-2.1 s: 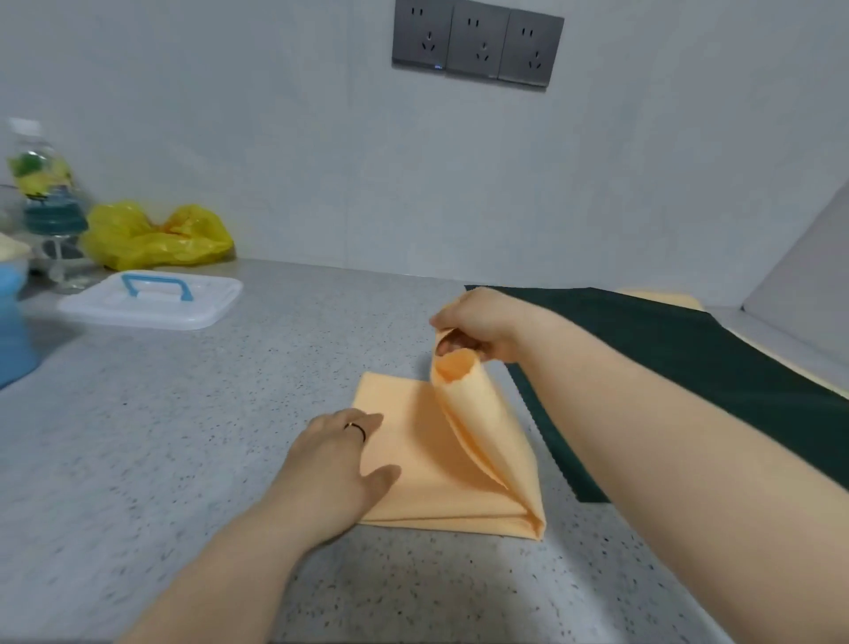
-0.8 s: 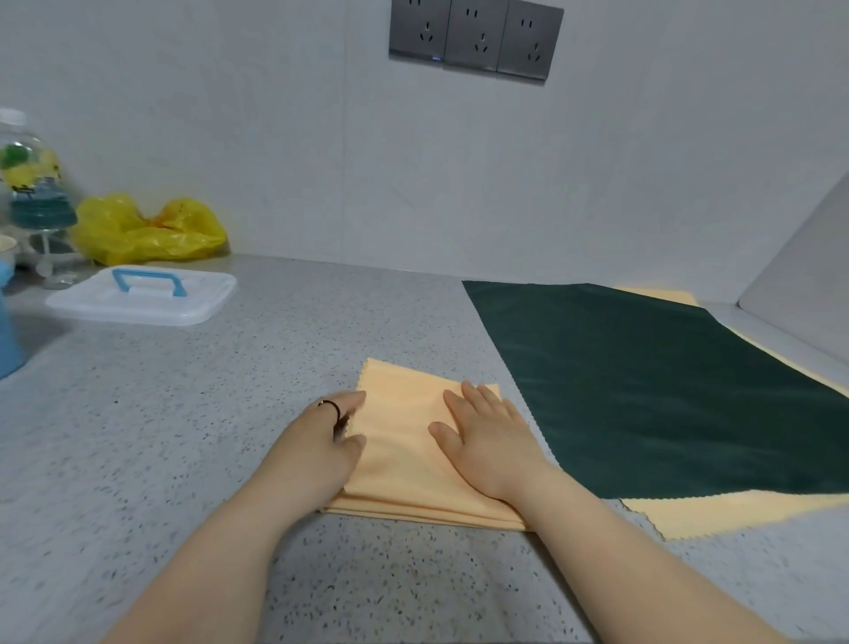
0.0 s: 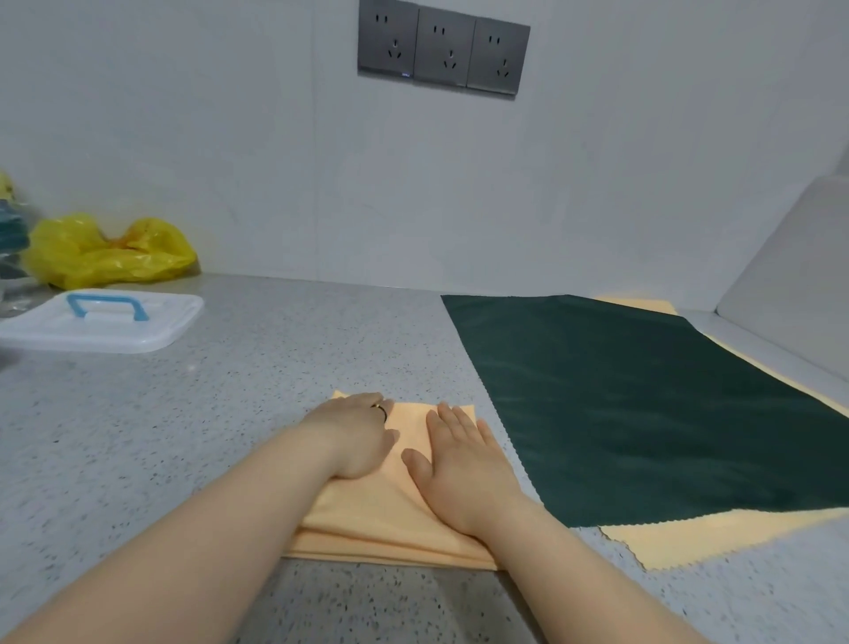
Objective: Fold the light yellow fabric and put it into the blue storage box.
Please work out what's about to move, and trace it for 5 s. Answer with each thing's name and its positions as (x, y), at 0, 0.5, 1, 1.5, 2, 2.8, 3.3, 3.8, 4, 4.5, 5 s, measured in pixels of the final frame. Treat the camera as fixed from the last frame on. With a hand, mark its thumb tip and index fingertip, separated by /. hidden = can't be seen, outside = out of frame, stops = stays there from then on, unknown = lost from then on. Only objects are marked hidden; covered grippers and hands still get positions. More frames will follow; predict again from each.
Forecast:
light yellow folded fabric: (395, 481) (399, 478) (403, 472) (427, 505) (422, 553) (398, 601) (401, 522) (385, 513) (396, 515) (387, 513) (382, 522)
left hand: (395, 421)/(389, 389) (381, 421)/(364, 381) (343, 426)/(331, 404) (383, 553)/(346, 549) outside/(353, 552) outside/(300, 635) (293, 512)/(282, 543) (304, 460)/(305, 400) (351, 450)/(365, 416) (361, 447)/(375, 419) (370, 480)/(377, 437)
right hand: (406, 444)/(427, 402) (424, 456)/(427, 397) (408, 489)/(412, 436) (497, 516)/(492, 474) outside/(485, 571) outside/(506, 599) (483, 513)/(490, 527) (464, 480)/(472, 475) (465, 482)/(475, 423) (415, 488)/(384, 418) (368, 482)/(347, 440)

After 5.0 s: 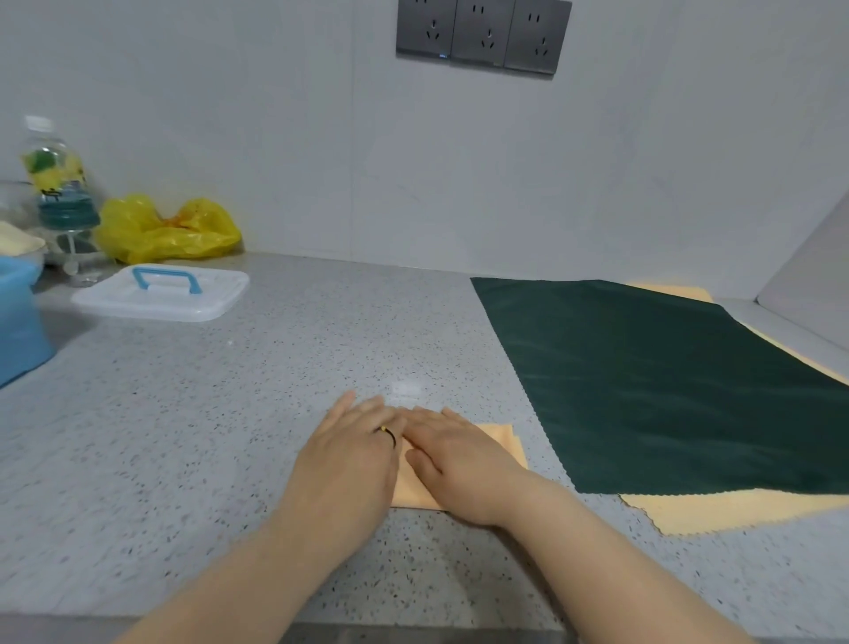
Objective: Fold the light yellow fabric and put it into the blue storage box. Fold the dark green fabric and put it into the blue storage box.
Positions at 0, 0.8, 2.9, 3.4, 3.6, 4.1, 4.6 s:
light yellow folded fabric: (414, 478) (422, 470) outside outside outside outside outside
left hand: (404, 440)/(410, 402) (393, 454)/(396, 410) outside unknown
right hand: (402, 441)/(382, 405) (447, 451)/(447, 407) outside unknown

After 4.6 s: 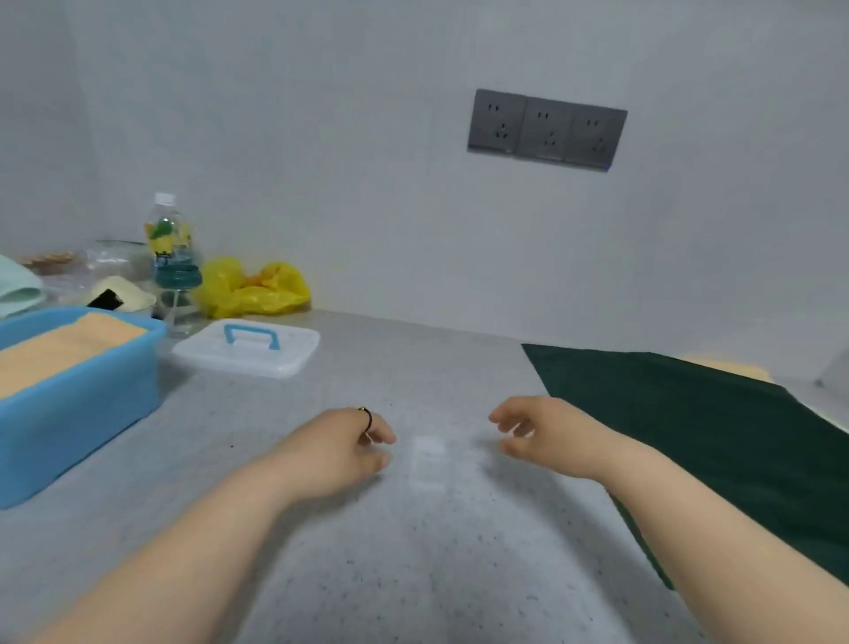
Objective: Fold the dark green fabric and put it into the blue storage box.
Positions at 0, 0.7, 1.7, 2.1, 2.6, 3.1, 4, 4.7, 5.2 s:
dark green fabric: (703, 438) (761, 465) (710, 507) (618, 492) (575, 547) (517, 460) (487, 440) (519, 459) (491, 481)
left hand: (388, 448)/(397, 430) (453, 474)/(454, 453) (462, 461)/(434, 498) (389, 476)/(341, 522) (304, 503)/(262, 546) (353, 428)/(328, 435) (354, 411)/(332, 383) (424, 503)/(395, 575) (444, 502)/(437, 449)
right hand: (492, 438)/(478, 416) (648, 498)/(658, 528) (543, 548)/(531, 474) (640, 560)/(621, 548) (714, 622)/(741, 643) (674, 465)/(671, 474) (623, 428)/(615, 389) (548, 612)/(560, 601) (546, 491)/(537, 475)

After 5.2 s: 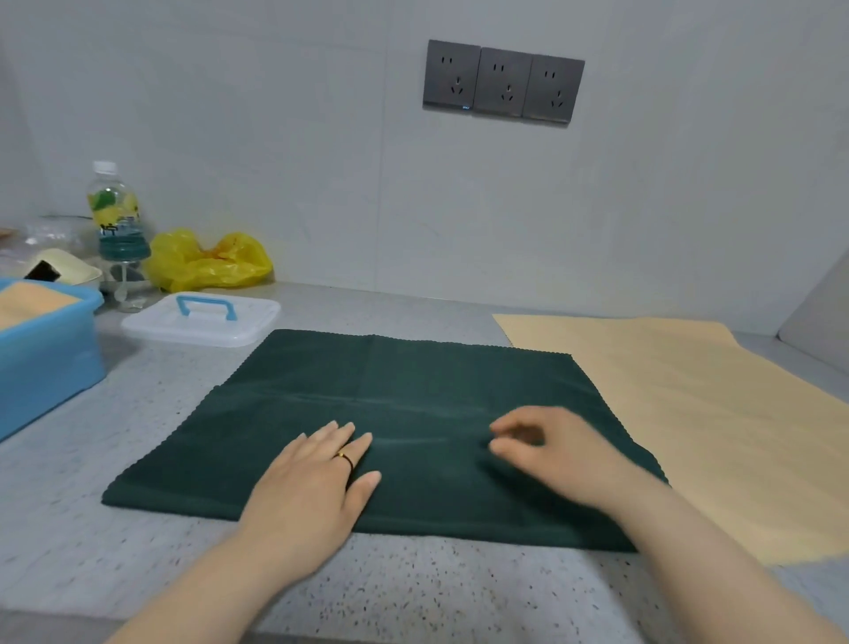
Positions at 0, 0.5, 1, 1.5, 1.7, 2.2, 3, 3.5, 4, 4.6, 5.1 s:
dark green fabric: (418, 428) (416, 431) (417, 431) (415, 430) (413, 432) (414, 423) (409, 428) (414, 427) (392, 424) (400, 420) (415, 432)
left hand: (381, 453)/(379, 405) (377, 463)/(375, 413) (364, 452)/(369, 410) (287, 440)/(286, 401) (282, 443)/(281, 402) (283, 449)/(282, 409) (263, 449)/(228, 410) (401, 406)/(395, 366) (404, 427)/(399, 384) (405, 428)/(396, 383) (323, 355)/(335, 335)
right hand: (483, 439)/(478, 426) (549, 420)/(559, 417) (581, 417)/(592, 424) (586, 416)/(591, 423) (584, 414)/(584, 418) (330, 482)/(344, 438) (579, 459)/(581, 433) (516, 385)/(514, 376) (474, 347)/(482, 328) (475, 332)/(482, 333) (479, 360)/(490, 354)

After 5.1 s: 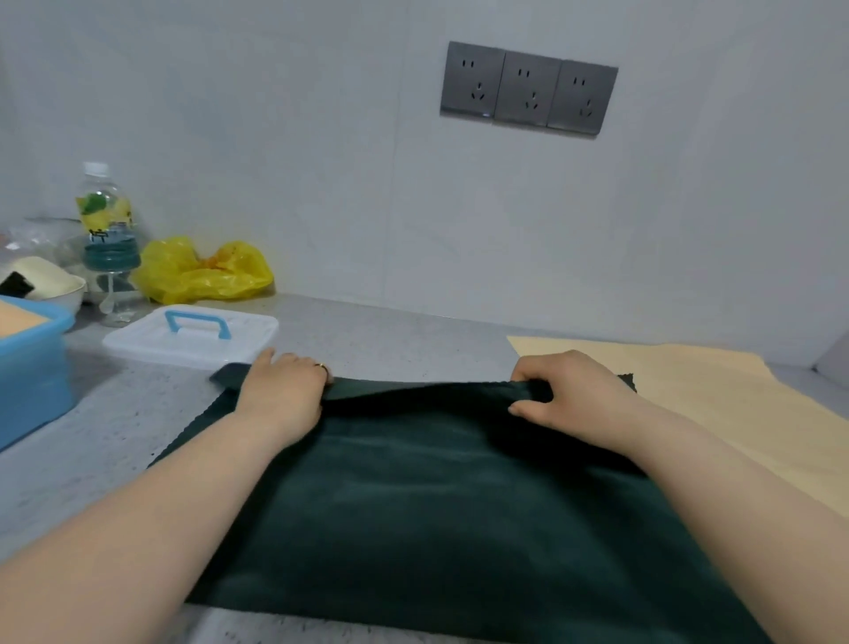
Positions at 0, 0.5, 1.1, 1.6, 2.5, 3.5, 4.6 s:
dark green fabric: (424, 485) (421, 493) (420, 528) (424, 546) (416, 528) (419, 526) (412, 538)
left hand: (322, 387)/(336, 363) (245, 352)/(258, 344) (63, 597)/(133, 550) (77, 588)/(125, 563) (388, 479)/(390, 432) (267, 455)/(251, 410) (229, 428)/(217, 433)
right hand: (502, 404)/(516, 399) (589, 428)/(583, 435) outside/(629, 621) outside (464, 457)/(452, 457) (575, 478)/(613, 446) (323, 526)/(337, 447)

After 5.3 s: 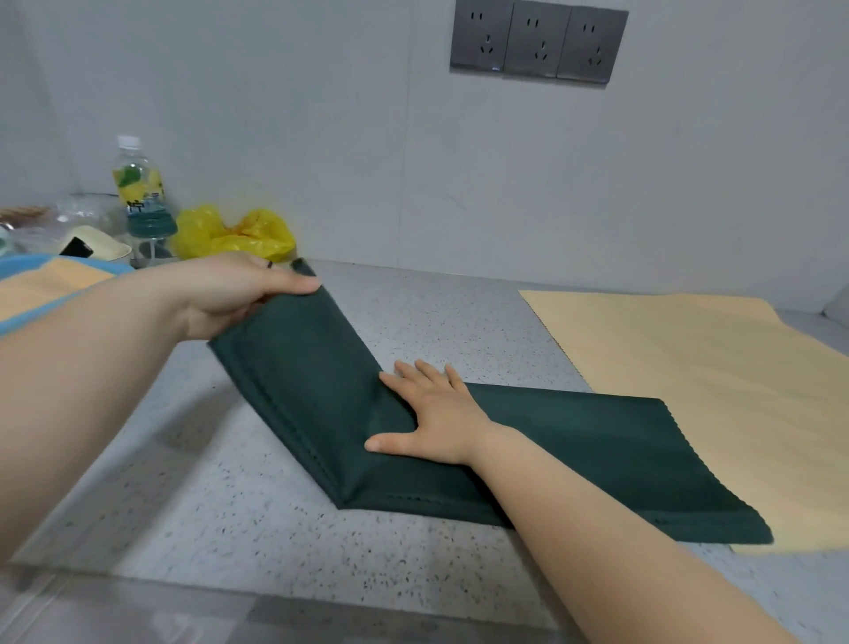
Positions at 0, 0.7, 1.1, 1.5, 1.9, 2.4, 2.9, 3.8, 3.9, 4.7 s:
dark green fabric: (464, 465) (520, 452) (519, 454) (520, 454) (519, 457) (509, 453) (511, 455) (527, 450) (530, 451) (535, 455)
left hand: (319, 287)/(315, 310) (520, 413)/(494, 434) (512, 451)/(486, 383) (507, 439)/(486, 383) (479, 408)/(481, 375) (400, 354)/(407, 360) (417, 365)/(382, 378) (533, 495)/(512, 409) (535, 491)/(511, 407) (545, 498)/(523, 424)
right hand: (363, 438)/(374, 368) (581, 417)/(577, 391) (581, 419)/(577, 390) (582, 417)/(582, 384) (494, 383)/(513, 402) (495, 385)/(515, 400) (497, 387)/(515, 401) (635, 402)/(631, 386) (635, 403)/(634, 388) (503, 428)/(549, 434)

